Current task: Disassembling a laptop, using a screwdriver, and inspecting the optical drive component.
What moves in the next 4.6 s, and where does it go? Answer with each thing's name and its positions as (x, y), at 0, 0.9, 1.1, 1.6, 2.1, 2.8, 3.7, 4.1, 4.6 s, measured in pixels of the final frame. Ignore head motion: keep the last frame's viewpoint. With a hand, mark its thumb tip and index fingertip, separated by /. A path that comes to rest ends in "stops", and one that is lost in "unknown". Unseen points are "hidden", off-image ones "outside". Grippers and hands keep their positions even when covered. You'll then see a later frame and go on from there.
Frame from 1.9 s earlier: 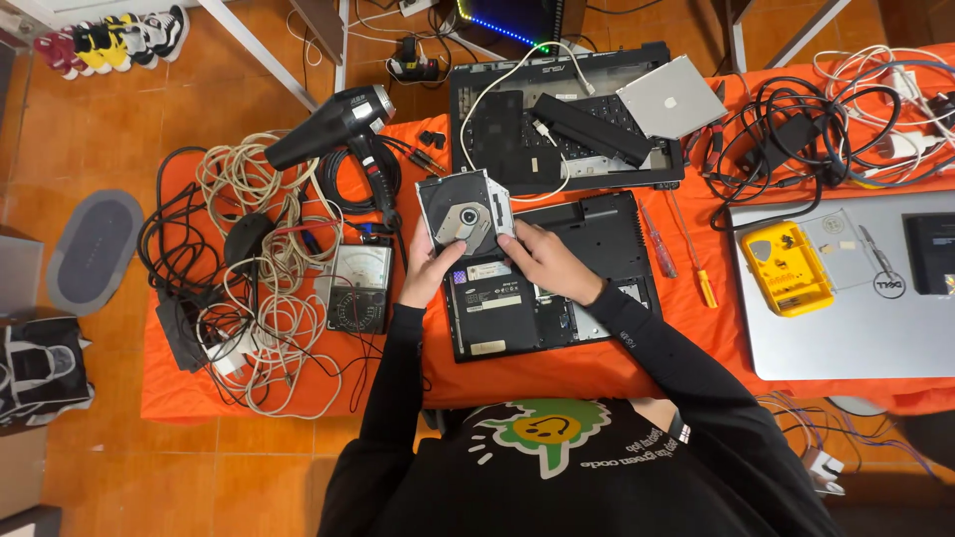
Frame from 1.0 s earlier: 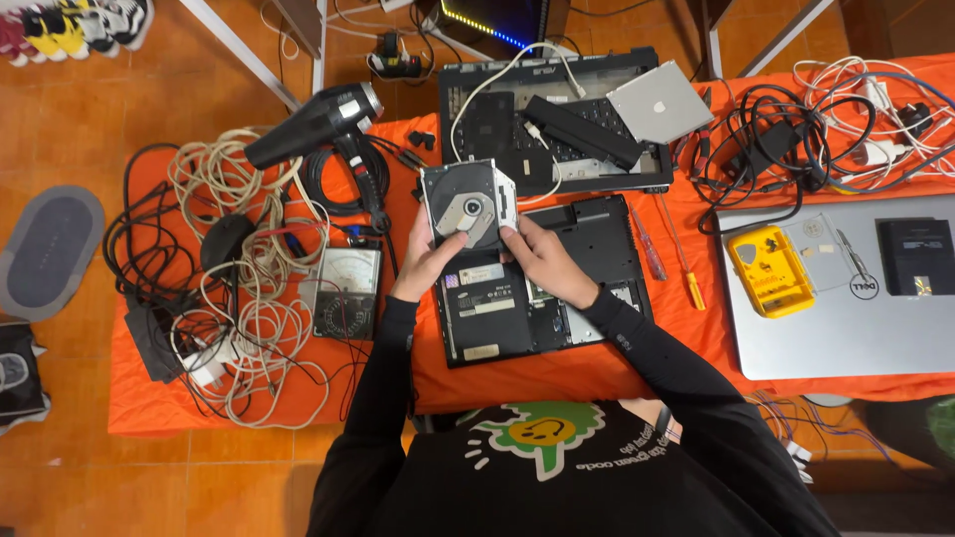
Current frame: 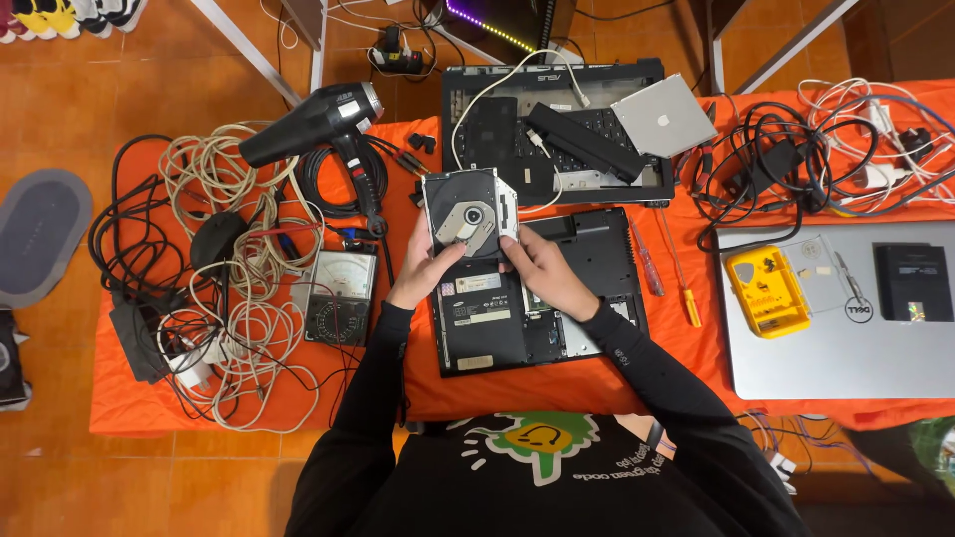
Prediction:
slim optical drive with exposed spindle: (469, 215) (466, 213) (464, 203) (279, 188) (266, 195) (366, 198) (436, 190) (437, 105) (503, 135)
black hair dryer: (324, 127) (324, 127) (324, 127) (324, 127) (306, 109) (564, 170) (680, 226) (732, 223) (737, 231)
left hand: (461, 245)/(453, 199) (464, 242)/(452, 197) (461, 233)/(444, 189) (293, 202)/(247, 204) (278, 213)/(247, 212) (363, 223)/(325, 202) (427, 212)/(407, 188) (410, 136)/(398, 121) (475, 134)/(486, 138)
right hand: (504, 242)/(492, 233) (503, 241)/(491, 233) (508, 235)/(497, 225) (408, 176)/(409, 146) (329, 155)/(357, 148) (555, 247)/(569, 214) (645, 290)/(658, 253) (677, 283)/(696, 261) (685, 292)/(702, 271)

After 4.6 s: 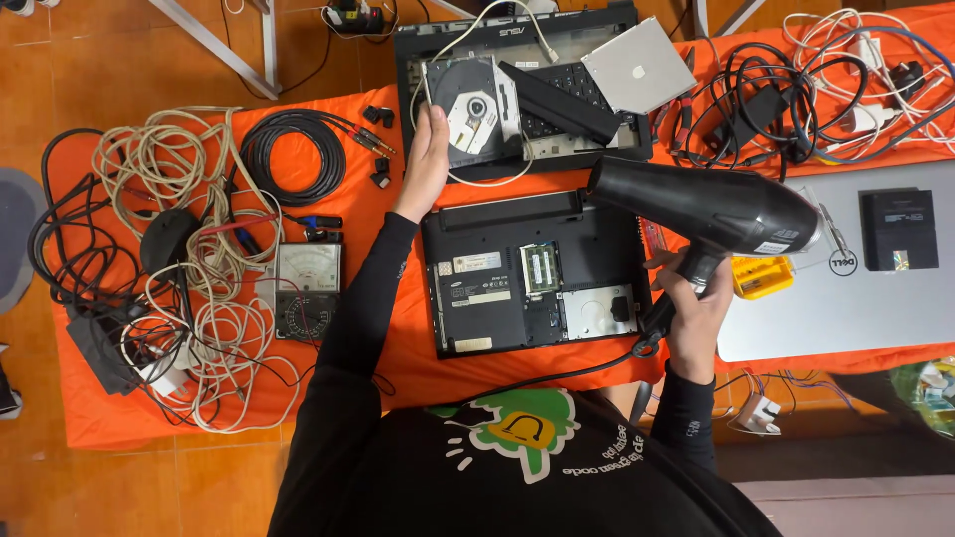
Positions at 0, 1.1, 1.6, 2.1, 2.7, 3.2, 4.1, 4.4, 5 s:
slim optical drive with exposed spindle: (469, 109) (444, 146) (400, 180) (397, 179) (392, 168) (411, 179) (429, 192) (432, 193) (393, 169)
black hair dryer: (718, 213) (679, 201) (574, 229) (598, 239) (584, 215) (589, 200) (556, 214) (578, 210) (539, 207)
left hand: (437, 111)/(451, 112) (415, 170)/(414, 140) (411, 207)/(381, 174) (407, 206)/(377, 173) (409, 211)/(360, 172) (425, 212)/(399, 183) (428, 223)/(415, 182) (417, 220)/(410, 180) (364, 213)/(357, 184)
right hand: (666, 274)/(682, 252) (637, 269)/(664, 248) (568, 284)/(584, 261) (578, 293)/(601, 268) (569, 269)/(592, 246) (572, 259)/(597, 230) (544, 263)/(566, 238) (557, 259)/(579, 240) (531, 256)/(552, 236)

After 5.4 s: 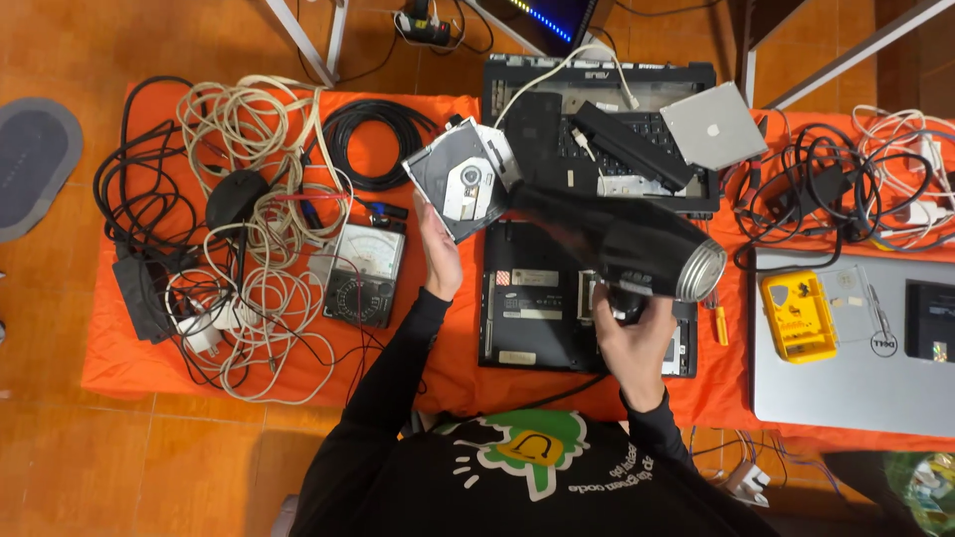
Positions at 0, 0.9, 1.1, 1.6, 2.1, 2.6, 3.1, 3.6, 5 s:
slim optical drive with exposed spindle: (463, 178) (465, 182) (471, 184) (459, 177) (453, 182) (457, 190) (455, 190) (377, 169) (413, 164)
black hair dryer: (631, 242) (615, 254) (604, 256) (628, 220) (641, 214) (634, 203) (620, 200) (594, 119) (372, 99)
left hand: (427, 210)/(429, 178) (424, 214)/(428, 182) (431, 216)/(432, 183) (420, 211)/(429, 175) (420, 216)/(425, 183) (421, 221)/(428, 187) (418, 221)/(430, 190) (367, 221)/(351, 192) (378, 200)/(359, 166)
right hand: (600, 289)/(627, 271) (591, 301)/(613, 282) (580, 301)/(601, 283) (598, 276)/(620, 259) (608, 270)/(634, 254) (602, 264)/(627, 248) (592, 259)/(616, 240) (556, 204)/(576, 176) (510, 181)/(503, 152)

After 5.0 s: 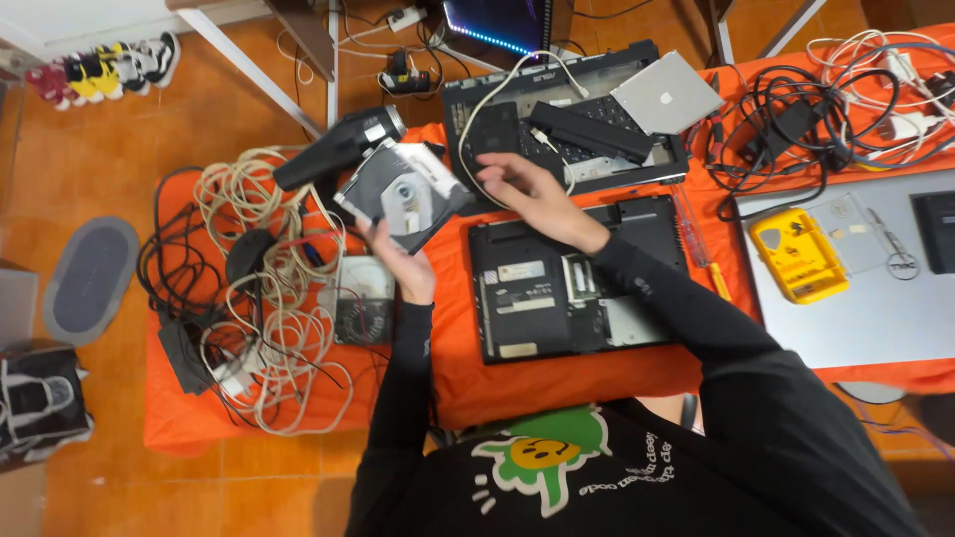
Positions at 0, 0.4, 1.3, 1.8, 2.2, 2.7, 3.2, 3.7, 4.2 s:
slim optical drive with exposed spindle: (403, 195) (523, 186) (541, 183) (536, 182) (537, 182) (535, 182) (527, 182) (518, 178) (515, 182)
left hand: (377, 232)/(357, 208) (496, 203)/(494, 174) (530, 204)/(514, 172) (532, 202)/(519, 172) (533, 202)/(519, 169) (534, 204)/(517, 170) (525, 203)/(506, 169) (510, 200)/(492, 169) (506, 203)/(489, 172)
right hand: (488, 186)/(477, 163) (563, 194)/(550, 195) (578, 186)/(563, 186) (574, 185)/(566, 192) (568, 198)/(560, 182) (567, 199)/(558, 183) (623, 151)/(617, 139) (688, 121)/(685, 112) (688, 112)/(696, 116)

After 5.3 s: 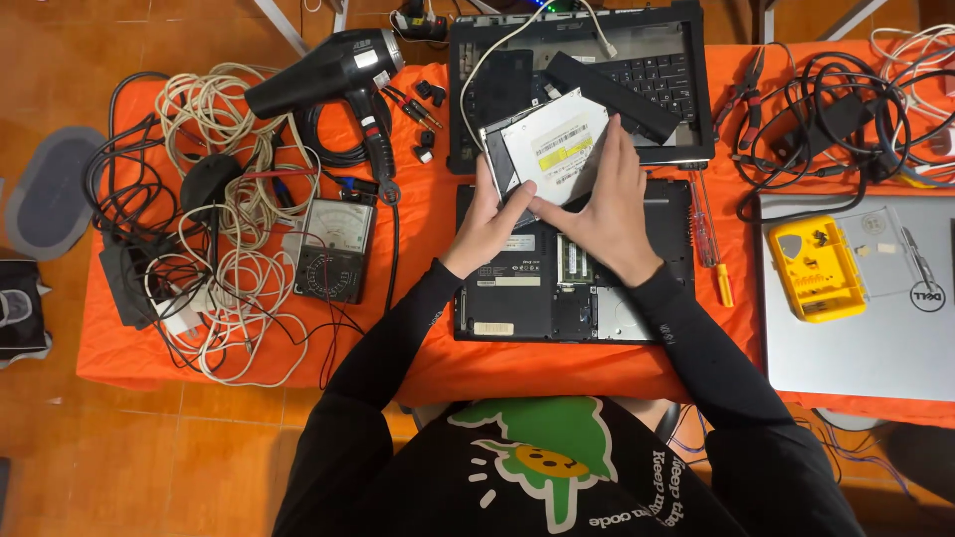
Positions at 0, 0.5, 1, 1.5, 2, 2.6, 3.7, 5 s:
slim optical drive with exposed spindle: (522, 161) (534, 162) (545, 160) (550, 159) (549, 159) (555, 160) (553, 162) (529, 214)
silver drive cover with Apple logo and label: (557, 146) (574, 150) (556, 160) (559, 158) (558, 158) (561, 160) (552, 155) (532, 209)
left hand: (529, 187)/(510, 138) (510, 179)/(513, 142) (515, 187)/(522, 150) (518, 190)/(525, 153) (517, 192)/(528, 157) (527, 200)/(531, 161) (525, 198)/(520, 164) (525, 198)/(527, 157)
right hand: (537, 204)/(616, 118) (540, 208)/(623, 118) (536, 222)/(598, 125) (537, 223)/(597, 124) (537, 223)/(599, 124) (537, 223)/(600, 124) (594, 171)/(592, 165) (525, 267)/(543, 165)

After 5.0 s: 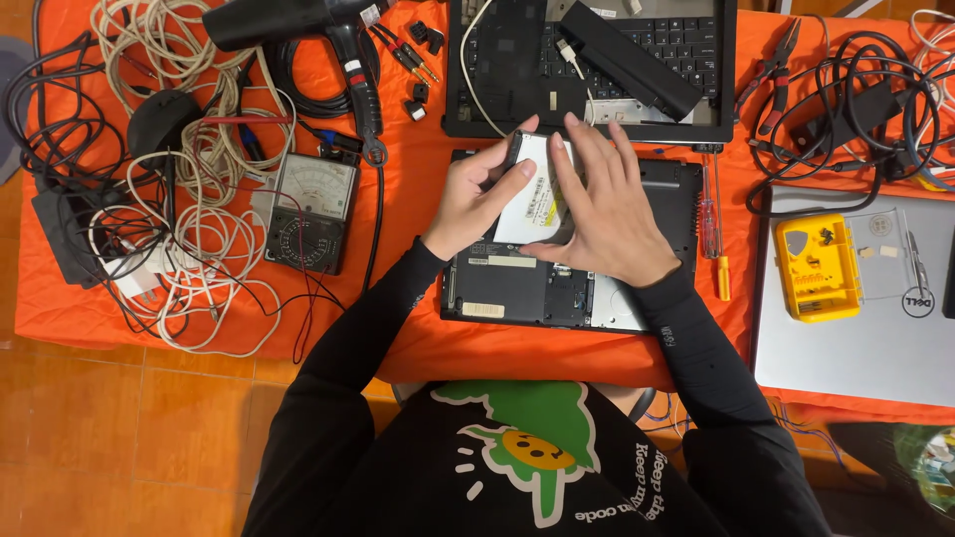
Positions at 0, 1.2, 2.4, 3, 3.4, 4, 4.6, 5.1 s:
slim optical drive with exposed spindle: (533, 191) (542, 186) (540, 184) (542, 192) (537, 200) (538, 208) (544, 194) (558, 177)
silver drive cover with Apple logo and label: (539, 189) (553, 188) (551, 186) (551, 194) (546, 201) (546, 208) (550, 193) (559, 174)
left hand: (530, 172)/(536, 123) (507, 162)/(557, 157) (509, 169)/(562, 164) (514, 183)/(562, 180) (512, 194)/(563, 190) (511, 213)/(559, 193) (530, 202)/(554, 187) (528, 185)/(542, 164)
right hand: (522, 249)/(555, 138) (529, 249)/(576, 128) (529, 259)/(554, 136) (530, 262)/(555, 138) (525, 262)/(553, 144) (522, 265)/(553, 151) (533, 250)/(566, 146) (596, 184)/(651, 117)

